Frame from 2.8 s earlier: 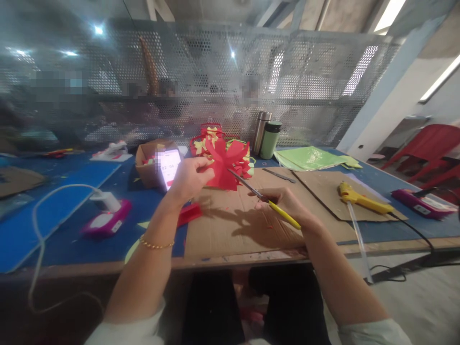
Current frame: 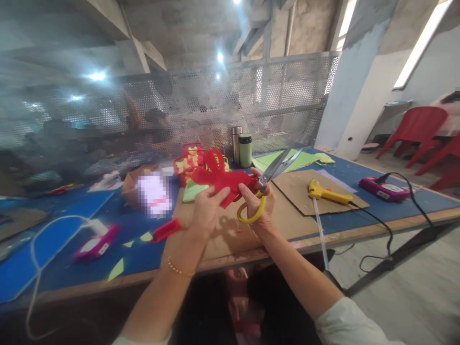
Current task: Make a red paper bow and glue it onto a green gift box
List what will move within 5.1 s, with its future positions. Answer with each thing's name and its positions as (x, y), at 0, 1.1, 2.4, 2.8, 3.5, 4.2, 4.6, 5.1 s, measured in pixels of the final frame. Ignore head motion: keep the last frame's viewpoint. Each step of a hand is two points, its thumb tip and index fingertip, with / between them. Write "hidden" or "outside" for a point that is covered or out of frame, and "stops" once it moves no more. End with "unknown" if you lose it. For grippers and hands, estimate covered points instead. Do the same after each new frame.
red paper bow cutout: (221, 181) (185, 178) (179, 177) (180, 176) (180, 178) (179, 180) (178, 179) (183, 183)
scissors with yellow and red handles: (260, 186) (231, 203) (230, 203) (230, 204) (231, 205) (232, 209) stops
left hand: (235, 188)/(230, 187) (192, 190)/(192, 183) (187, 187)/(187, 181) (190, 187)/(189, 183) (189, 188)/(189, 185) (185, 192)/(178, 195) (184, 193)/(181, 194) (189, 198)/(178, 201)
right hand: (240, 183)/(251, 165) (219, 206)/(217, 205) (216, 210)/(218, 206) (216, 210)/(218, 205) (216, 211)/(219, 207) (218, 218)/(220, 211) stops

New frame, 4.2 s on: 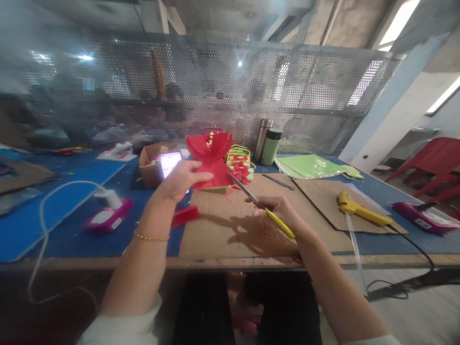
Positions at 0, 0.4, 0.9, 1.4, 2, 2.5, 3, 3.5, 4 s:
red paper bow cutout: (211, 162) (211, 161) (216, 166) (216, 168) (218, 172) (220, 176) stops
left hand: (215, 178)/(206, 179) (215, 179)/(210, 179) (220, 184)/(206, 186) (218, 186)/(200, 185) (219, 189)/(198, 187) (217, 191)/(199, 191) stops
right hand: (248, 213)/(243, 204) (247, 213)/(243, 205) (248, 214)/(242, 204) (247, 215)/(242, 206) (247, 218)/(243, 211) (248, 220)/(244, 212) (249, 221)/(241, 211) (247, 220)/(243, 216) (247, 219)/(242, 211)

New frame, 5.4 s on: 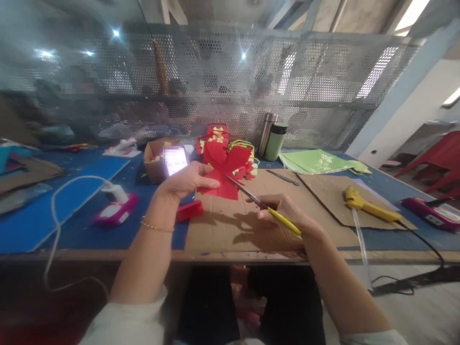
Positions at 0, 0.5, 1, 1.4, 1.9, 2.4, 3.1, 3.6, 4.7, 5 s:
red paper bow cutout: (224, 170) (200, 147) (214, 150) (216, 151) (217, 153) (217, 153) (220, 153) (220, 155) (215, 152) (237, 162)
scissors with yellow and red handles: (264, 205) (254, 201) (246, 194) (246, 195) (246, 195) (246, 195) (246, 196) (248, 197) (261, 193) (273, 183)
left hand: (220, 187)/(212, 182) (210, 158)/(204, 159) (221, 163)/(216, 163) (224, 165)/(220, 166) (226, 166)/(221, 165) (225, 166)/(223, 163) (230, 167)/(223, 166) (231, 167)/(224, 166) (228, 164)/(223, 161) (247, 176)/(243, 172)
right hand: (252, 215)/(246, 207) (247, 214)/(239, 203) (234, 195)/(230, 197) (234, 195)/(231, 199) (233, 195)/(230, 198) (232, 195)/(230, 199) (232, 197)/(230, 198) (233, 197)/(231, 199) (245, 188)/(242, 190) (250, 182)/(257, 174)

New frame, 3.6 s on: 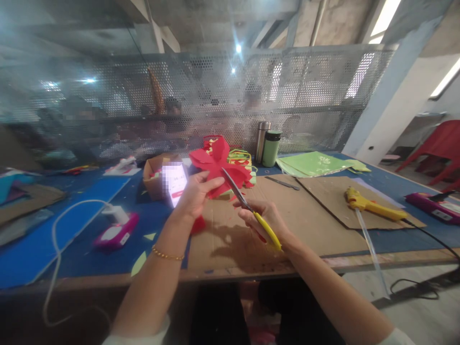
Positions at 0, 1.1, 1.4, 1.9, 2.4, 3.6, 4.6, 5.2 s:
red paper bow cutout: (218, 169) (212, 166) (235, 175) (242, 178) (193, 153) (213, 163) stops
scissors with yellow and red handles: (249, 208) (262, 203) (272, 192) (273, 193) (253, 205) (248, 207) stops
left hand: (229, 180)/(222, 179) (226, 177)/(221, 174) (245, 188)/(242, 183) (249, 194)/(247, 191) (208, 169)/(202, 174) (225, 178)/(221, 182) (225, 178)/(223, 178) (228, 179)/(226, 176)
right hand: (234, 210)/(232, 211) (244, 200)/(243, 201) (249, 193)/(256, 184) (248, 193)/(258, 192) (238, 209)/(237, 208) (235, 212)/(234, 211) stops

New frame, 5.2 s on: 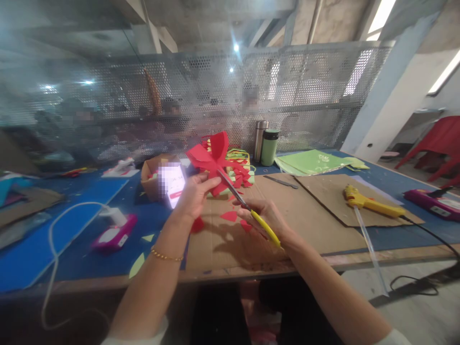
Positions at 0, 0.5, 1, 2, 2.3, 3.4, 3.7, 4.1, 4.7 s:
red paper bow cutout: (213, 164) (215, 164) (216, 165) (217, 174) (206, 164) (236, 216) (239, 226) (234, 226) (294, 300)
scissors with yellow and red handles: (247, 206) (247, 206) (246, 206) (258, 216) (265, 215) (305, 303) (309, 322) (344, 309) (394, 323)
left hand: (225, 179)/(224, 176) (226, 180)/(224, 176) (224, 176)/(222, 180) (226, 180)/(222, 181) (213, 171)/(209, 172) (244, 224)/(238, 235) (251, 235)/(236, 249) (244, 235)/(233, 269) (304, 327)/outside
right hand: (231, 210)/(231, 212) (231, 210)/(231, 214) (232, 210)/(232, 214) (242, 223)/(250, 230) (252, 226)/(255, 224) (312, 341)/(268, 298) outside/(264, 299) (307, 305)/(291, 265) (335, 306)/(333, 240)

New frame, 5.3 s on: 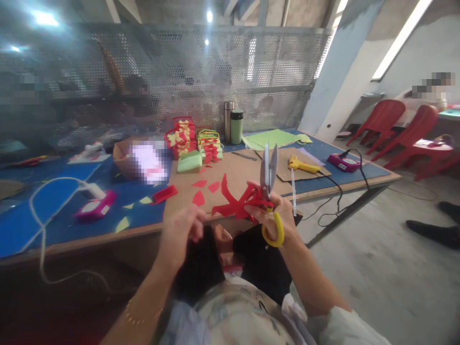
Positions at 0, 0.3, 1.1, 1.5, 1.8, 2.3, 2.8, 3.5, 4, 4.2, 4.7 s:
red paper bow cutout: (238, 205) (230, 205) (196, 209) (205, 210) (206, 210) (206, 210) (207, 209) (206, 201) (201, 192) (198, 192) (170, 179)
scissors with yellow and red handles: (268, 198) (257, 198) (247, 220) (245, 215) (245, 215) (245, 215) (245, 215) (243, 206) (245, 190) (239, 191) (240, 180)
left hand: (204, 206)/(208, 220) (226, 209)/(220, 204) (203, 210)/(198, 211) (211, 210)/(200, 214) (211, 209)/(203, 213) (212, 209)/(196, 214) (213, 207)/(200, 213) (213, 198)/(206, 200) (206, 189)/(201, 188) (203, 188)/(195, 191) (172, 173)/(166, 173)
right hand: (241, 205)/(242, 188) (235, 206)/(235, 191) (238, 234)/(237, 236) (231, 228)/(242, 235) (232, 228)/(242, 235) (232, 227)/(238, 233) (231, 229)/(234, 234) (228, 215)/(231, 219) (231, 194)/(234, 195) (225, 199)/(228, 199) (228, 186)/(238, 186)

